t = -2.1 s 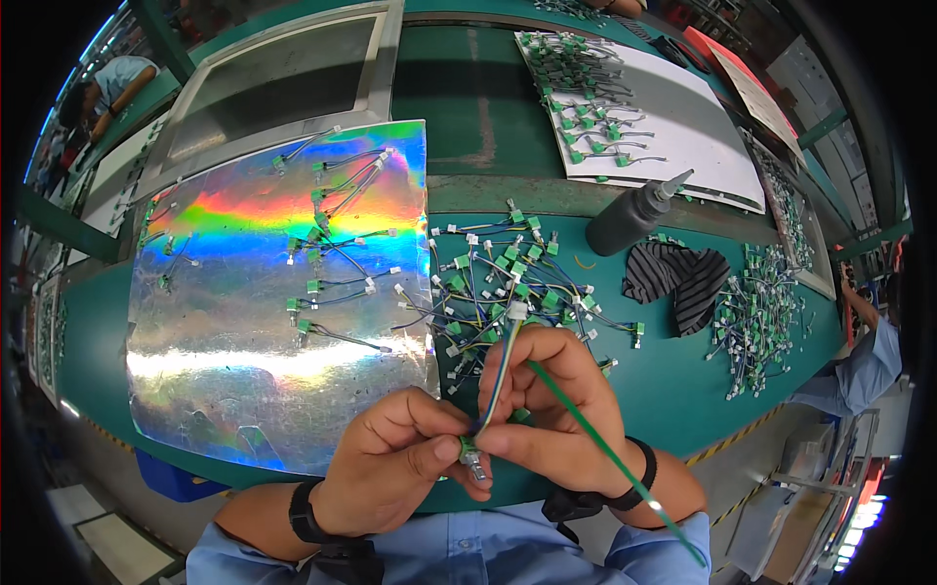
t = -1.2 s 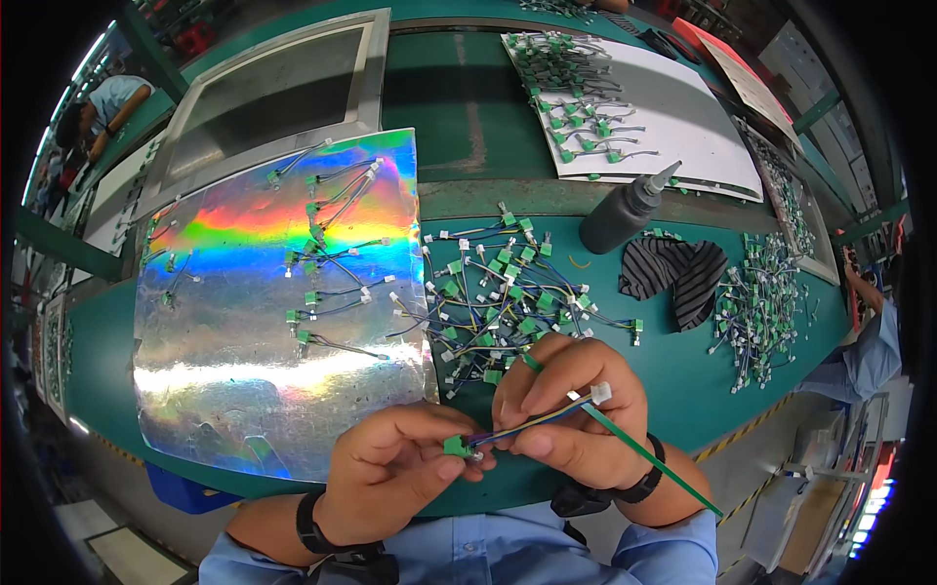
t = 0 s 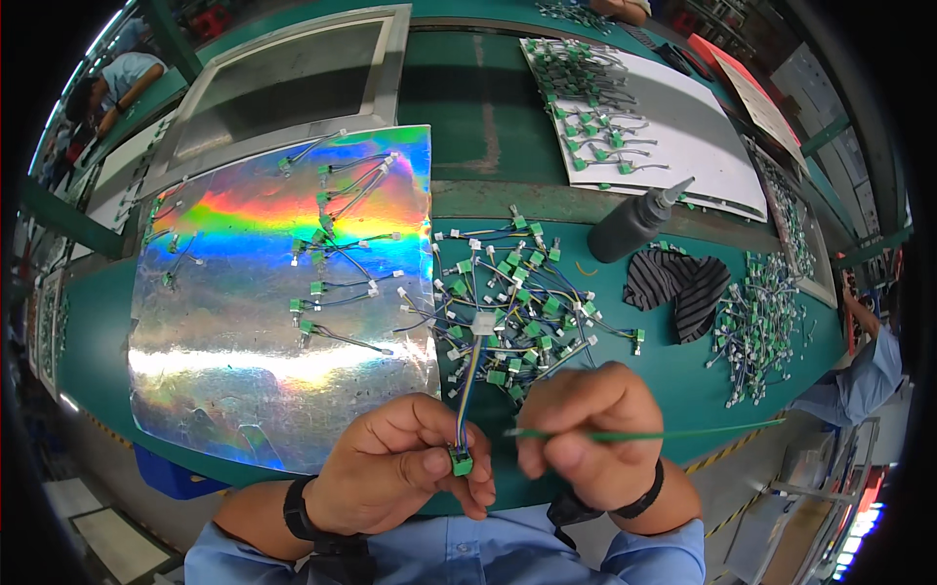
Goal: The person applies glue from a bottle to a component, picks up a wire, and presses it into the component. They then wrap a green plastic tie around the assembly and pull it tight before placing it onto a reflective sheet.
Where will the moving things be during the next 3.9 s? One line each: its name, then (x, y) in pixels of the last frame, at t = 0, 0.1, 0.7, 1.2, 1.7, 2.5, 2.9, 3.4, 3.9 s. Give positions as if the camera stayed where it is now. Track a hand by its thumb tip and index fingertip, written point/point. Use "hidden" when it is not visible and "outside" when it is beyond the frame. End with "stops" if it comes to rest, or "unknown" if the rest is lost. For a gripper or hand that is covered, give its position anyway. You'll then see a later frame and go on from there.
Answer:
green potentiometer with wires and white plug: (467, 396) (472, 397) (503, 410) (506, 416) (509, 422) (506, 419) (505, 414) (508, 410) (500, 401)
long green plastic strip: (644, 436) (628, 450) (630, 467) (619, 474) (623, 478) (616, 474) (616, 480) (617, 479) (615, 494)
right hand: (557, 450)/(548, 416) (539, 472)/(536, 446) (515, 485)/(524, 469) (519, 491)/(528, 472) (519, 492)/(529, 475) (514, 488)/(526, 472) (509, 487)/(519, 471) (518, 489)/(529, 469) (509, 482)/(517, 472)

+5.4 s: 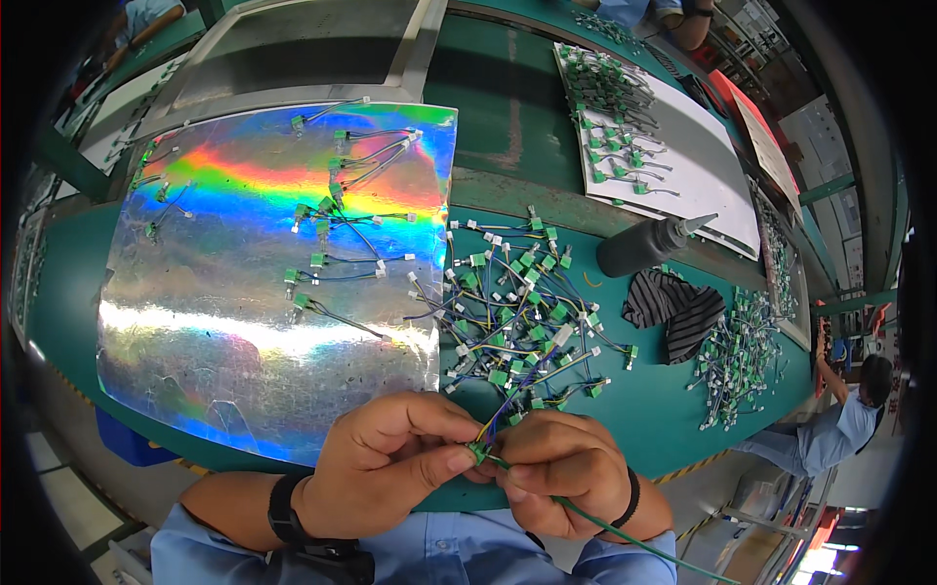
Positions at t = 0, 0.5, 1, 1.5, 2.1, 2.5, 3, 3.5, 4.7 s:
green potentiometer with wires and white plug: (509, 401) (511, 398) (514, 405) (517, 401) (515, 404) (516, 420) (504, 392) (508, 396) (500, 393)
long green plastic strip: (611, 529) (617, 520) (632, 511) (637, 503) (635, 498) (626, 508) (597, 523) (601, 510) (594, 497)
left hand: (467, 465)/(469, 437) (465, 463)/(467, 434) (471, 471)/(474, 438) (469, 473)/(469, 436) (472, 478)/(472, 436) (471, 477)/(473, 442) (472, 474)/(469, 439) (473, 479)/(472, 441) (439, 442)/(485, 412)
right hand: (503, 479)/(523, 473) (506, 477)/(525, 469) (515, 483)/(535, 468) (520, 478)/(541, 462) (520, 475)/(540, 454) (518, 479)/(540, 460) (511, 472)/(536, 456) (507, 472)/(532, 456) (512, 431)/(530, 391)

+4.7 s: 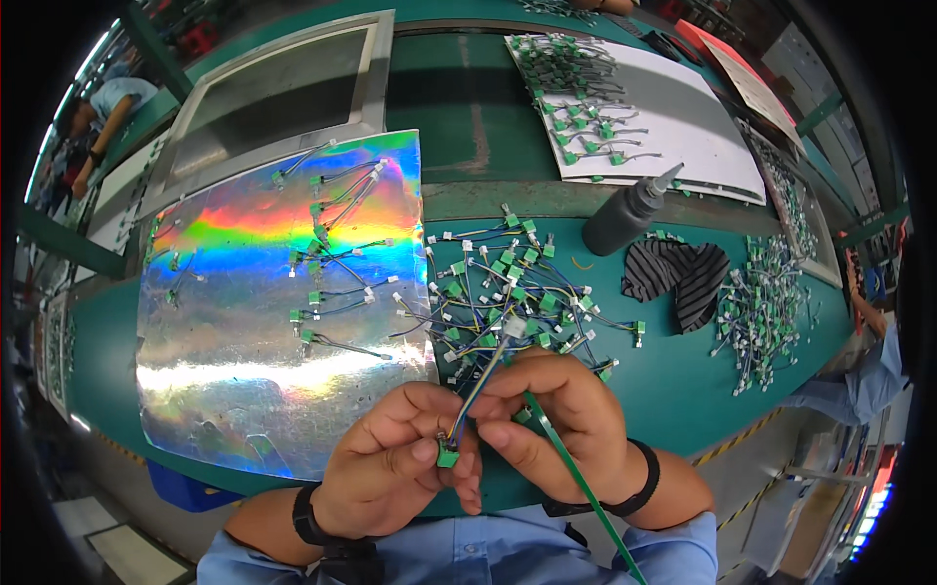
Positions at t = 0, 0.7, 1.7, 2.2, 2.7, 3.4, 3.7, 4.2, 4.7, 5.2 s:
green potentiometer with wires and white plug: (476, 392) (459, 382) (486, 395) (489, 397) (490, 394) (486, 386) (481, 381) (483, 381) (484, 388) (486, 390)
long green plastic strip: (584, 487) (632, 468) (619, 498) (637, 485) (622, 483) (604, 516) (570, 519) (614, 496) (620, 488) (629, 484)
left hand: (421, 444)/(466, 412) (417, 444)/(442, 431) (435, 455)/(460, 433) (447, 459)/(464, 434) (436, 457)/(461, 434) (450, 454)/(456, 432) (451, 451)/(454, 429) (443, 452)/(455, 431) stops
right hand: (494, 427)/(501, 386) (522, 471)/(519, 462) (500, 483)/(507, 463) (505, 479)/(507, 457) (507, 485)/(510, 461) (497, 470)/(505, 459) (489, 460)/(505, 463) (499, 469)/(514, 453) stops

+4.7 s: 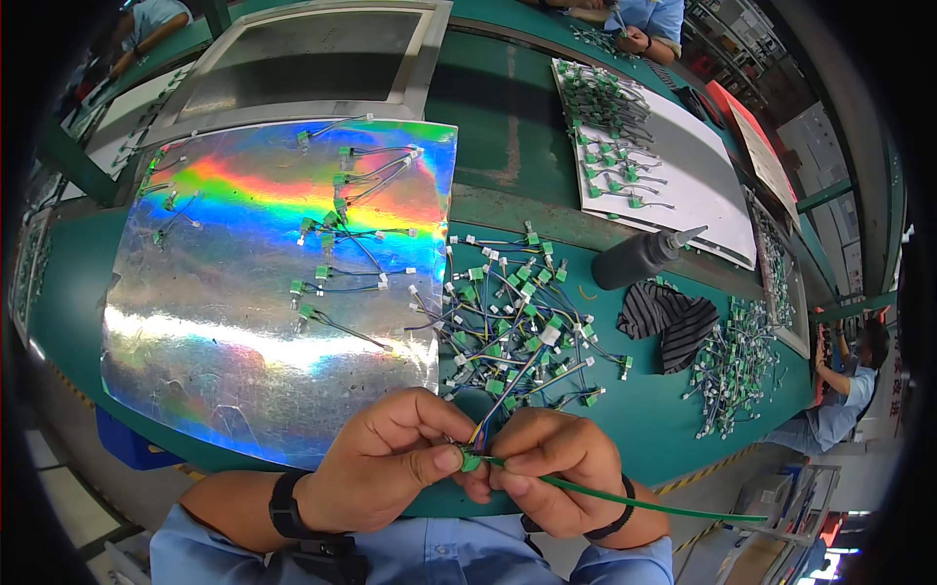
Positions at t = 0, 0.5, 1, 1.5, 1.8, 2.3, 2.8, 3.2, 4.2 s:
green potentiometer with wires and white plug: (502, 396) (502, 399) (505, 399) (499, 389) (498, 390) (500, 393) (504, 396) (500, 394) (514, 443)
long green plastic strip: (624, 500) (630, 497) (629, 507) (581, 527) (570, 530) (610, 520) (619, 525) (614, 523) (627, 462)
left hand: (447, 456)/(465, 435) (451, 457)/(469, 439) (451, 459)/(471, 437) (460, 454)/(463, 433) (462, 458)/(461, 434) (458, 462)/(462, 437) (464, 464)/(465, 437) (457, 458)/(463, 435) (451, 460)/(480, 422)

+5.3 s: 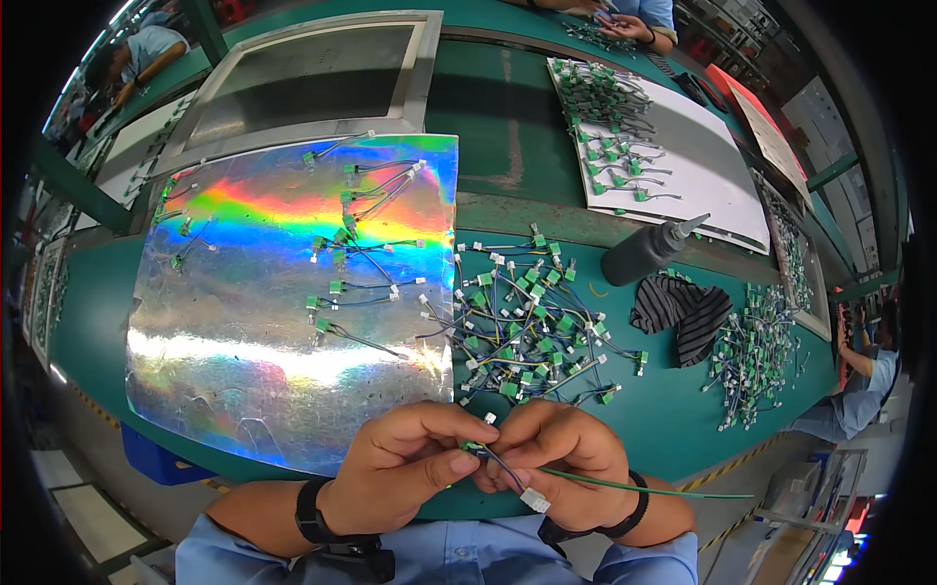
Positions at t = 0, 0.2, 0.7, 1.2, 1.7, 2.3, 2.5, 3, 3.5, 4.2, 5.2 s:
green potentiometer with wires and white plug: (501, 464) (501, 467) (495, 469) (500, 467) (498, 468) (501, 460) (496, 462) (486, 427) (495, 395) (503, 386) (497, 381)
long green plastic strip: (627, 487) (625, 493) (615, 507) (617, 507) (605, 513) (614, 512) (611, 512) (620, 509) (619, 505) (631, 486) (610, 503)
right hand: (508, 480)/(520, 462) (508, 480)/(516, 464) (511, 481)/(528, 467) (506, 480)/(515, 469) (502, 485)/(515, 474) (503, 478)/(518, 467) (500, 479)/(516, 476) (511, 477)/(529, 467) (512, 472)/(528, 459) (526, 475)/(539, 456) (517, 469)/(530, 456)

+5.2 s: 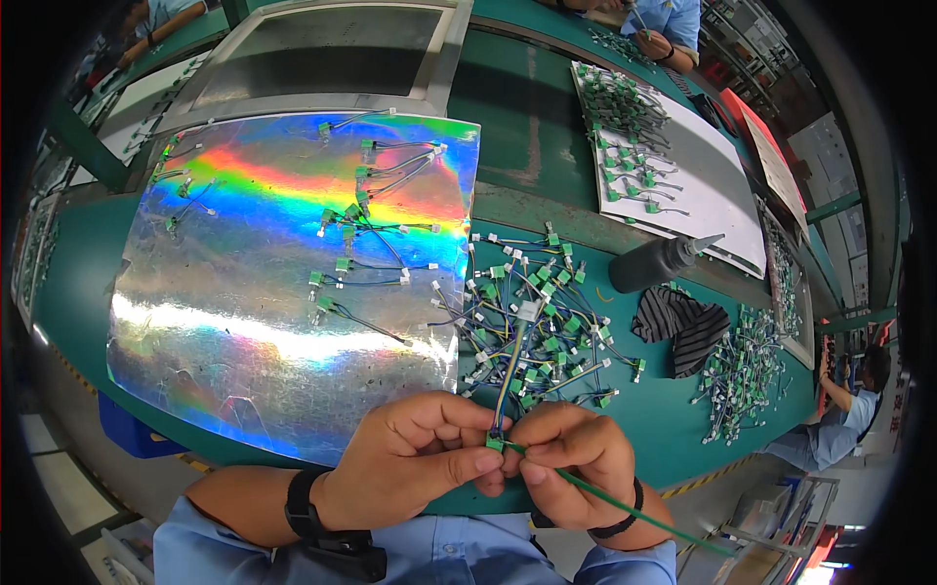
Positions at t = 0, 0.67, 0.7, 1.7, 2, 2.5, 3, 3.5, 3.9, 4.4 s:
green potentiometer with wires and white plug: (508, 376) (516, 387) (516, 387) (526, 386) (520, 385) (523, 383) (524, 383) (525, 386) (518, 374) (526, 405)
long green plastic strip: (616, 503) (627, 500) (624, 502) (634, 484) (628, 498) (633, 482) (633, 485) (628, 485) (638, 481) (649, 471)
right hand: (524, 466)/(542, 453) (523, 462)/(538, 452) (521, 461)/(536, 451) (530, 466)/(547, 452) (529, 464)/(543, 453) (533, 468)/(547, 451) (535, 473)/(547, 456) (525, 470)/(539, 455) (574, 408)/(583, 366) (552, 403)/(540, 359)

